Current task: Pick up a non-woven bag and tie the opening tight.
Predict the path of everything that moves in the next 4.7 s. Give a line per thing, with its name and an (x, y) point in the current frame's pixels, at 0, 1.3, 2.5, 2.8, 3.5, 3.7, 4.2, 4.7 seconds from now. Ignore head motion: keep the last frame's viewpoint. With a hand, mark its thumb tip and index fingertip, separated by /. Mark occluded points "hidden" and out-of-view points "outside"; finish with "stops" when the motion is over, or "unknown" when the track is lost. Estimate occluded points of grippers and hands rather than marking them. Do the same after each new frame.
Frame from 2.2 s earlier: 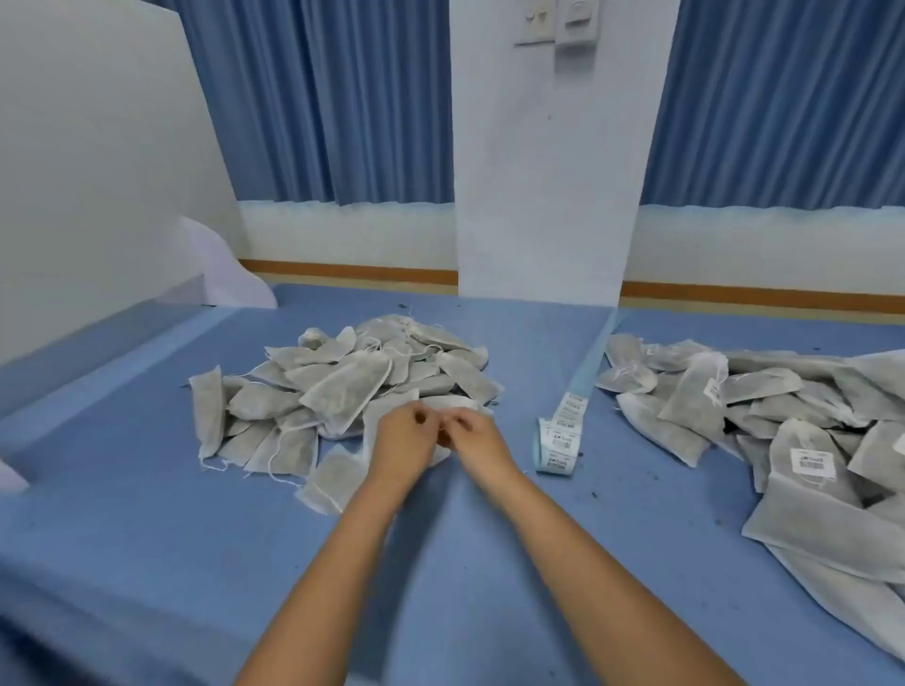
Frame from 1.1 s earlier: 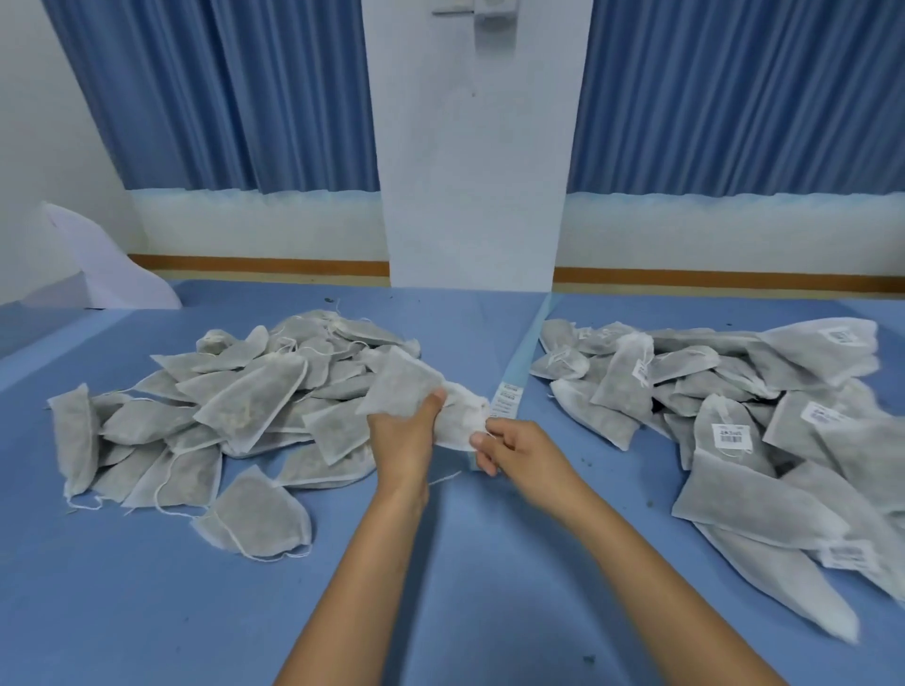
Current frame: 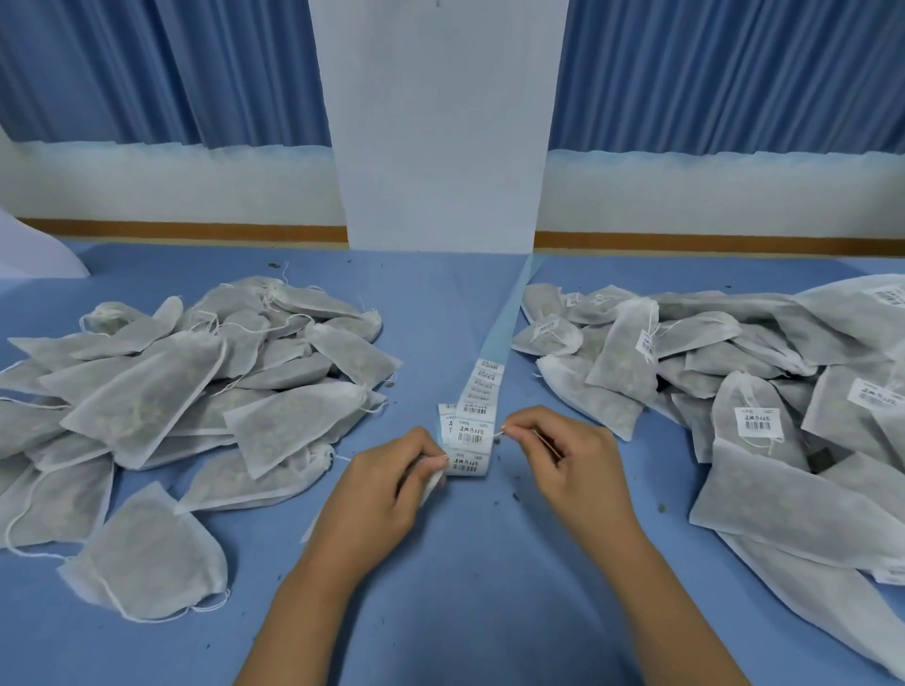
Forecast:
white non-woven drawstring bag: (382, 495) (421, 514) (414, 487) (414, 485) (413, 489) (412, 486) (412, 486) (416, 506)
left hand: (440, 453)/(441, 475) (490, 503)/(493, 504) (455, 459)/(468, 462) (457, 463)/(470, 464) (461, 470)/(475, 476) (454, 463)/(468, 462) (451, 462)/(460, 470) (455, 461)/(471, 478)
right hand: (509, 424)/(501, 433) (513, 437)/(510, 429) (473, 454)/(472, 467) (457, 470)/(463, 448) (483, 458)/(479, 458) (469, 461)/(467, 461) (479, 451)/(474, 454) (464, 457)/(470, 466)

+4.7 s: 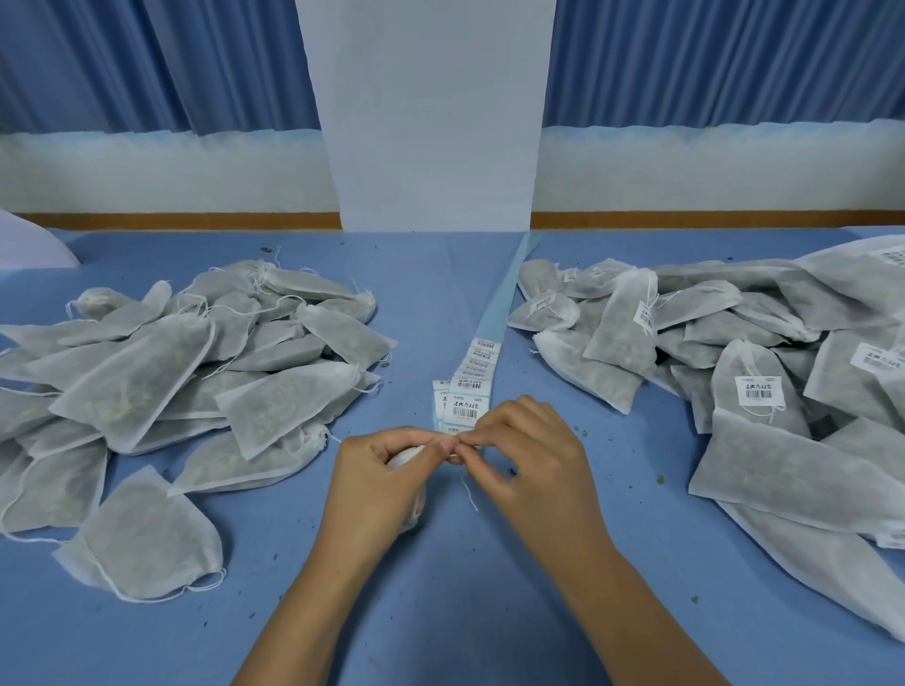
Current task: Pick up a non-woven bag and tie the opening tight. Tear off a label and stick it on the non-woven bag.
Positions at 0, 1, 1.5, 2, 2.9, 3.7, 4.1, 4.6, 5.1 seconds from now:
white non-woven drawstring bag: (409, 481) (409, 513) (400, 522) (423, 481) (449, 412) (377, 337) (450, 339) (457, 350) (445, 348)
blue strip of barcode labels: (468, 386) (468, 386) (468, 386) (468, 386) hidden (490, 401) (483, 438) (483, 447) (482, 449)
white barcode label: hidden hidden hidden hidden hidden (496, 320) (471, 382) (465, 394) (461, 393)
left hand: (448, 435)/(465, 451) (421, 459)/(479, 415) (421, 472)/(467, 406) (441, 424)/(448, 441) (459, 407)/(469, 404) (390, 360)/(406, 336) (451, 370)/(464, 351) (458, 372)/(472, 364) (455, 373)/(463, 369)
right hand: (457, 431)/(463, 440) (478, 431)/(475, 438) (500, 416)/(493, 425) (535, 355)/(535, 362) (473, 420)/(465, 420) (501, 356)/(487, 335) (477, 387)/(464, 380) (473, 384)/(459, 377) (470, 386)/(454, 376)

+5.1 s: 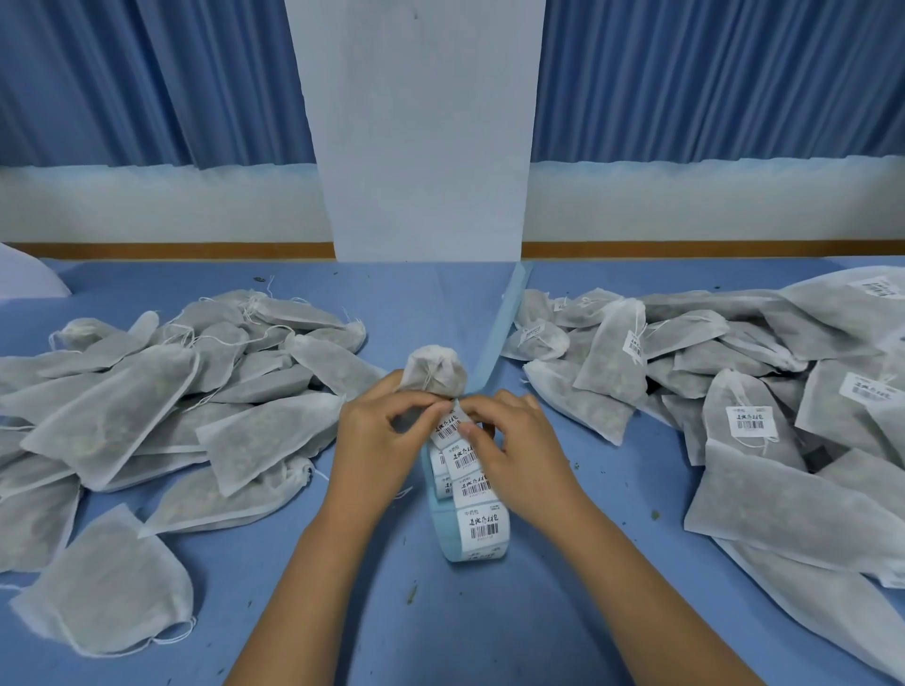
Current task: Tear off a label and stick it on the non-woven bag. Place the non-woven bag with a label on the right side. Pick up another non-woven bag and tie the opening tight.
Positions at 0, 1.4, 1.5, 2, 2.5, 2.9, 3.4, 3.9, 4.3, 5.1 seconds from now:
white non-woven drawstring bag: (431, 379) (464, 454) (468, 455) (489, 477) (488, 481) (504, 487) (557, 462) (699, 439) (683, 443) (683, 443)
white non-woven drawstring bag: (263, 437) (263, 437) (263, 437) (263, 437) (263, 437) (263, 437) (263, 437) (263, 437) (263, 437) (446, 440)
blue strip of barcode labels: (470, 484) (488, 490) stops
white barcode label: (448, 426) (562, 437) (569, 418) (490, 451) (498, 456) (503, 460) (554, 437) hidden hidden hidden
left hand: (442, 405)/(450, 400) (460, 418)/(476, 419) (472, 436)/(485, 430) (507, 483)/(520, 425) (491, 452)/(507, 415) (512, 446)/(485, 360) (566, 442)/(538, 409) (670, 479)/(660, 446) (477, 418)/(504, 399) (444, 436)/(458, 417)
right hand: (457, 417)/(441, 407) (576, 415)/(575, 424) (591, 410)/(592, 416) (503, 450)/(511, 456) (492, 456)/(515, 411) (505, 443)/(516, 437) (577, 440)/(559, 450) (713, 455)/(740, 435) (543, 431)/(539, 427) (470, 446)/(460, 416)

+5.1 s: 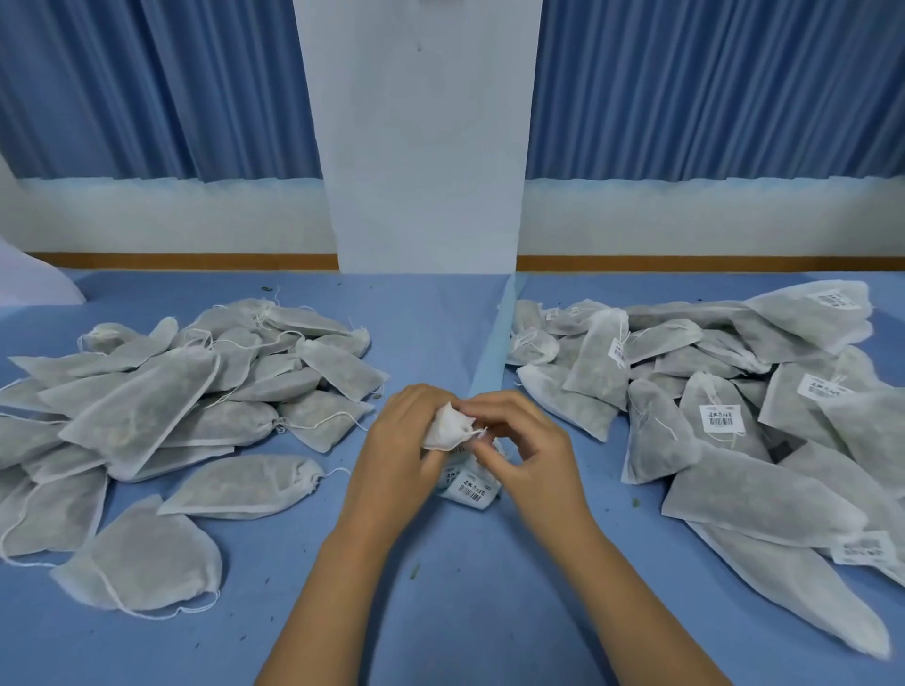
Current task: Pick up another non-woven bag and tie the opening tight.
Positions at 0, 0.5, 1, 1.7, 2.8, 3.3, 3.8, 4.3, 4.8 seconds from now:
white non-woven drawstring bag: (447, 429) (425, 466) (413, 520) (430, 513) (443, 537) (440, 539) (435, 538) (424, 542) (471, 530)
left hand: (445, 427)/(457, 410) (465, 434)/(460, 438) (457, 412)/(465, 407) (483, 432)/(490, 431) (482, 433)/(489, 448) (493, 431)/(498, 439) (471, 429)/(474, 457) (463, 415)/(476, 399) (471, 448)/(450, 465)
right hand: (468, 435)/(460, 408) (514, 406)/(496, 416) (489, 430)/(482, 433) (492, 427)/(490, 430) (474, 426)/(488, 432) (509, 417)/(501, 427) (484, 428)/(490, 431) (530, 401)/(524, 408) (495, 422)/(496, 425)

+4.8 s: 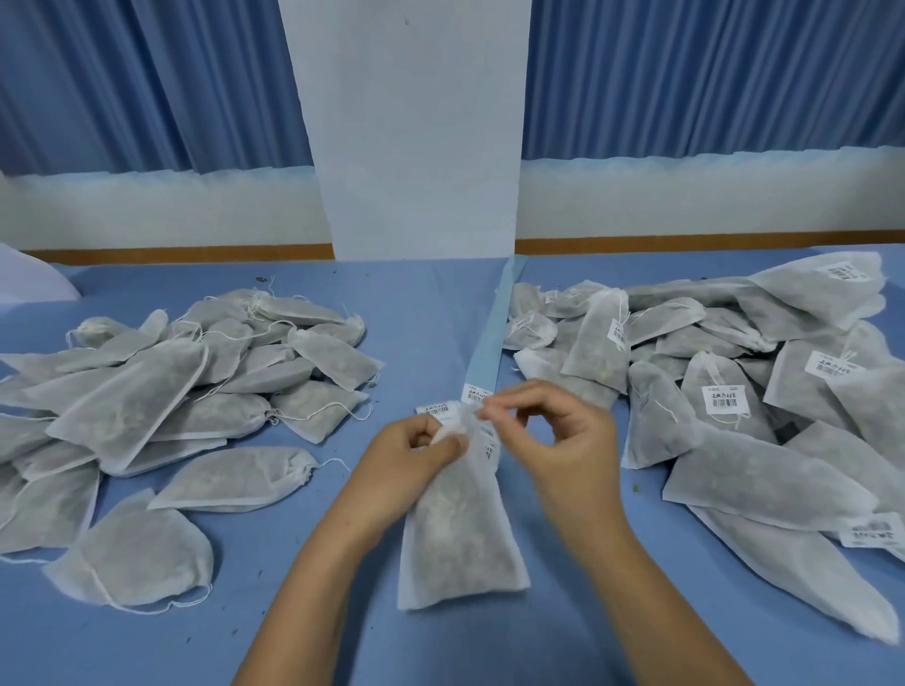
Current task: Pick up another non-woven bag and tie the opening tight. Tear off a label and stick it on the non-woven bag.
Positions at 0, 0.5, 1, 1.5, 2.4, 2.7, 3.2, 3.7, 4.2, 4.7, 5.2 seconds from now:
white non-woven drawstring bag: (460, 521) (448, 443) (403, 420) (390, 409) (457, 416) (422, 447) (442, 476) (469, 490) (497, 482) (492, 473) (511, 456)
blue strip of barcode labels: (477, 403) (477, 403) (477, 403) (456, 421) (475, 491) (481, 473) (448, 458) stops
white barcode label: (477, 395) (477, 395) (477, 395) (474, 365) (472, 441) (441, 402) (464, 416) (509, 426) (480, 432) (486, 431) (503, 438)
left hand: (464, 436)/(441, 454) (405, 383)/(403, 362) (392, 392)/(397, 359) (364, 396)/(379, 364) (468, 429)/(476, 425) (418, 400)/(434, 407) (444, 405)/(454, 406) (482, 425)/(488, 421) (494, 469)/(510, 408) (489, 449)/(498, 393) (494, 421)/(466, 361)
right hand: (484, 409)/(484, 412) (448, 440)/(448, 442) (530, 396)/(526, 424) (476, 399)/(466, 388) (477, 440)/(464, 448) (487, 437)/(480, 441) (537, 405)/(548, 396) (519, 415)/(521, 423) (512, 423)/(506, 429) (489, 438)/(506, 420) (517, 427)/(524, 433)

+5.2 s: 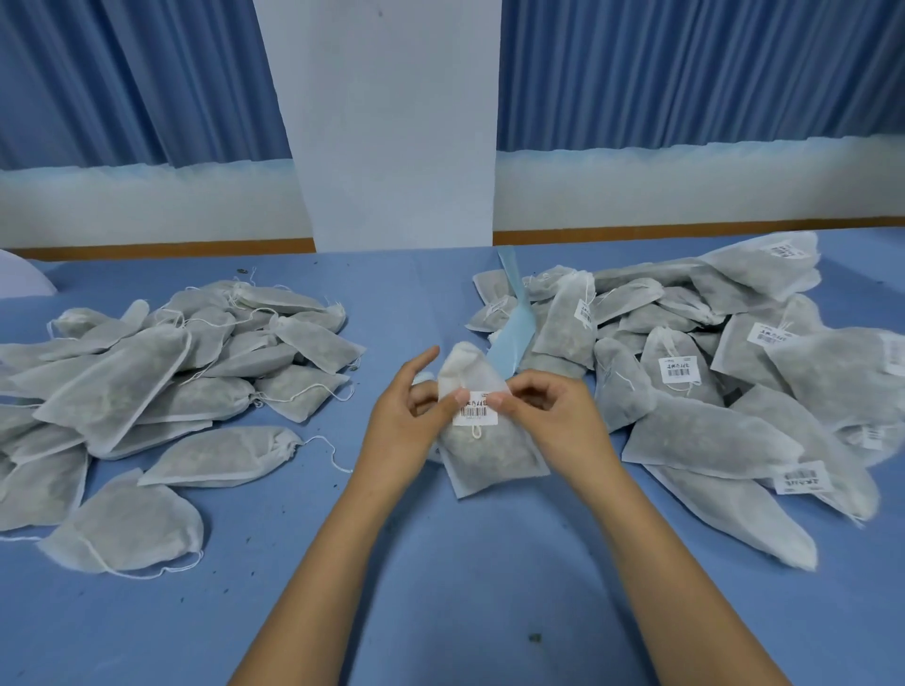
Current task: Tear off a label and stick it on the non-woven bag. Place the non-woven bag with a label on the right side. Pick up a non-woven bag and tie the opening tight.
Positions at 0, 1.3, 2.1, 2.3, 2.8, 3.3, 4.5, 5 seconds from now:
white non-woven drawstring bag: (484, 427) (596, 318) stops
white non-woven drawstring bag: (221, 455) (221, 455) (211, 457) (208, 458) (376, 412) (364, 441) (380, 446) (378, 455)
white barcode label: (475, 409) (582, 304) stops
left hand: (464, 391)/(438, 337) (465, 363)/(494, 383) (310, 454)/(334, 457) (298, 440)/(300, 427) (403, 406)/(410, 405) (408, 398)/(411, 408) (421, 390)/(424, 394) (416, 386)/(422, 392)
right hand: (485, 395)/(491, 400) (486, 371)/(468, 366) (438, 400)/(418, 408) (442, 401)/(421, 408) (402, 419)/(402, 377) (448, 371)/(446, 386) (441, 384)/(442, 391) (426, 388)/(425, 389)

